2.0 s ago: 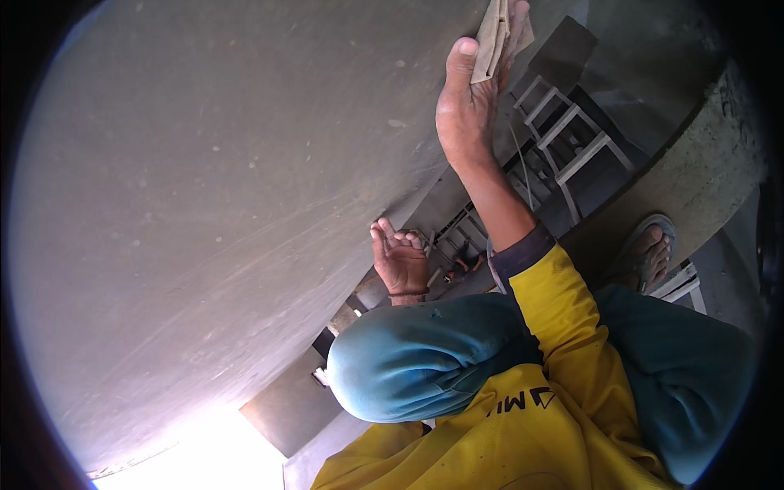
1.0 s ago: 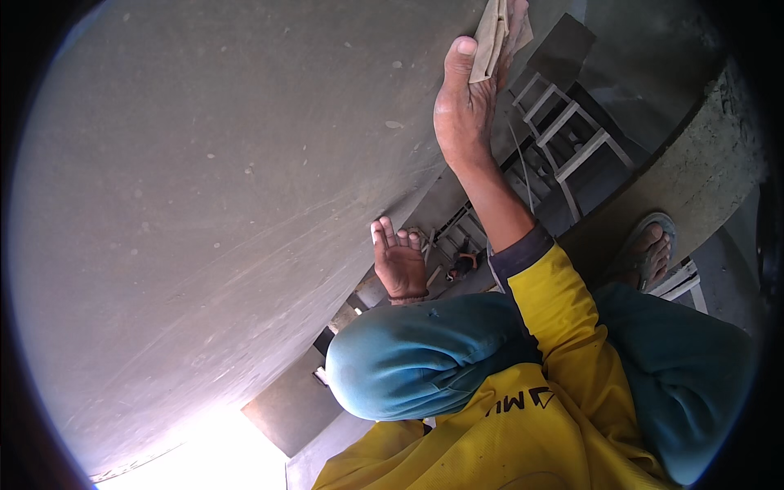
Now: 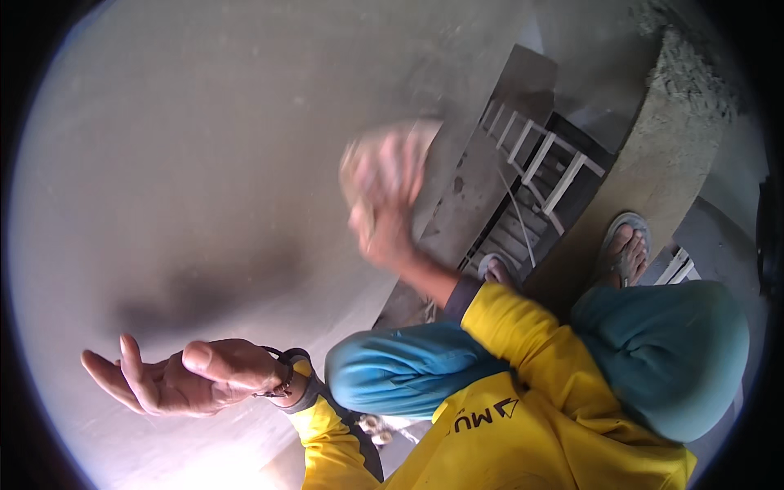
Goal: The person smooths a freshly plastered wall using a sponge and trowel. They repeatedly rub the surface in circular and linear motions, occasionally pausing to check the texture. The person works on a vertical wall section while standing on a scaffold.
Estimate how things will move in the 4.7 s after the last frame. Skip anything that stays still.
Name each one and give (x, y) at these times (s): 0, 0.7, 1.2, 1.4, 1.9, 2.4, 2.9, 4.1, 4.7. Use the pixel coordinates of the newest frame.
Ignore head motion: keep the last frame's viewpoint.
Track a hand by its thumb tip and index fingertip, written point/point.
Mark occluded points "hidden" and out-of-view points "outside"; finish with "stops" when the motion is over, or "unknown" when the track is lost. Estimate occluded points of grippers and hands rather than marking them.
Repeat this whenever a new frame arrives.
folded tan smoothing pad: (387, 162) (462, 83) (486, 80) (440, 205) (458, 138) (397, 181) (435, 107) (514, 45) (440, 9)
left hand: (179, 357)/(126, 334) (216, 219)/(123, 232) (215, 202)/(118, 218) (219, 208)/(126, 221) (223, 198)/(127, 210) (221, 205)/(130, 215) (225, 199)/(128, 208) (239, 191)/(142, 193) (236, 196)/(142, 198)
right hand: (349, 211)/(339, 179) (420, 111)/(433, 84) (467, 74)/(480, 69) (428, 153)/(449, 134) (422, 159)/(437, 147) (387, 183)/(417, 159) (378, 156)/(403, 114) (482, 53)/(481, 38) (439, 33)/outside

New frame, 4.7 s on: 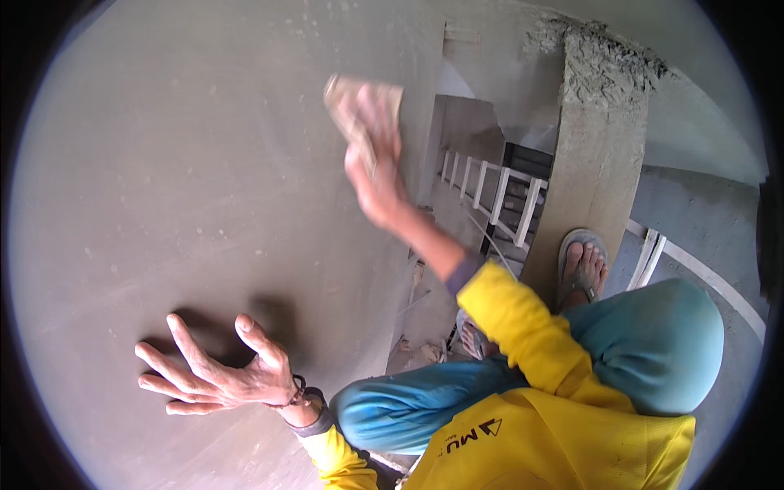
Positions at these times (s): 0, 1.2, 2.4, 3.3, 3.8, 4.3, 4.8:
folded tan smoothing pad: (364, 114) (402, 246) (380, 115) (449, 57) (431, 111) (321, 125) (203, 187)
left hand: (237, 307)/(168, 310) (393, 195)/(386, 142) (249, 277)/(172, 272) (258, 268)/(189, 257) (266, 284)/(201, 269) (287, 337)/(201, 316) (249, 409)/(169, 386)
right hand: (366, 139)/(378, 95) (363, 266)/(378, 234) (367, 152)/(377, 117) (432, 87)/(443, 83) (412, 150)/(424, 151) (308, 193)/(311, 137) (226, 210)/(165, 176)

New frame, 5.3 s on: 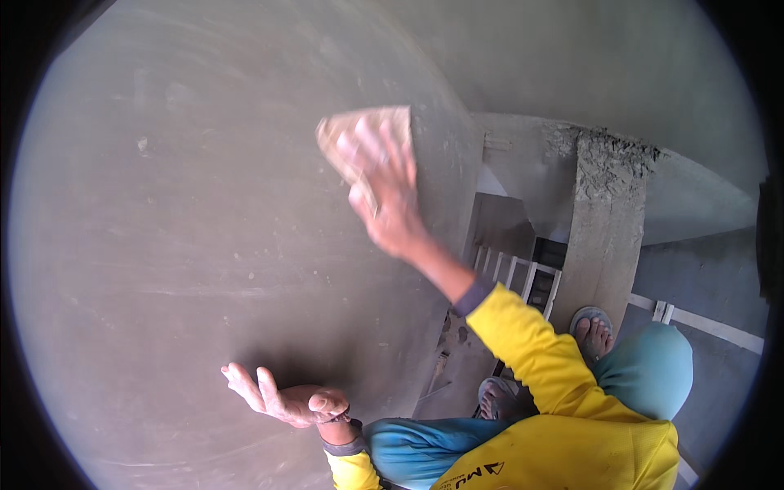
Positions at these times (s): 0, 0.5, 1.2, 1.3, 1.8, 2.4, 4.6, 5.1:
folded tan smoothing pad: (370, 149) (472, 124) (430, 130) (450, 120) (351, 121) (270, 265) hidden (183, 488)
left hand: (315, 400)/(254, 362) (330, 373)/(269, 343) (330, 370)/(270, 351) (335, 366)/(277, 347) (352, 362)/(296, 340) (256, 430)/(209, 440) (332, 489)/(343, 488) (354, 470)/(363, 472)
right hand: (374, 174)/(378, 128) (448, 139)/(457, 120) (430, 146)/(439, 116) (442, 139)/(453, 111) (324, 194)/(329, 135) (280, 314)/(240, 281) unknown

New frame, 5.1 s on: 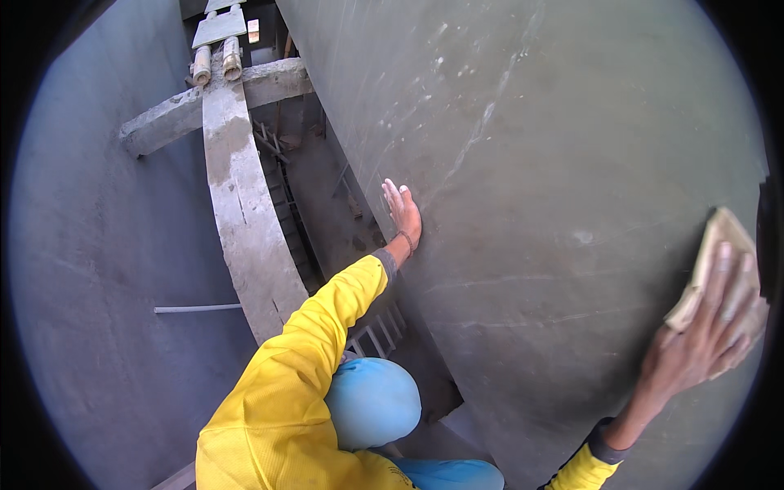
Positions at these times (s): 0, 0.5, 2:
folded tan smoothing pad: (720, 276) (626, 178) (347, 247)
left hand: (404, 187)/(385, 179) (422, 249)/(404, 232) (374, 269)/(362, 252)
right hand: (688, 294)/(706, 250) (607, 200)/(591, 145) (370, 245)/(369, 235)

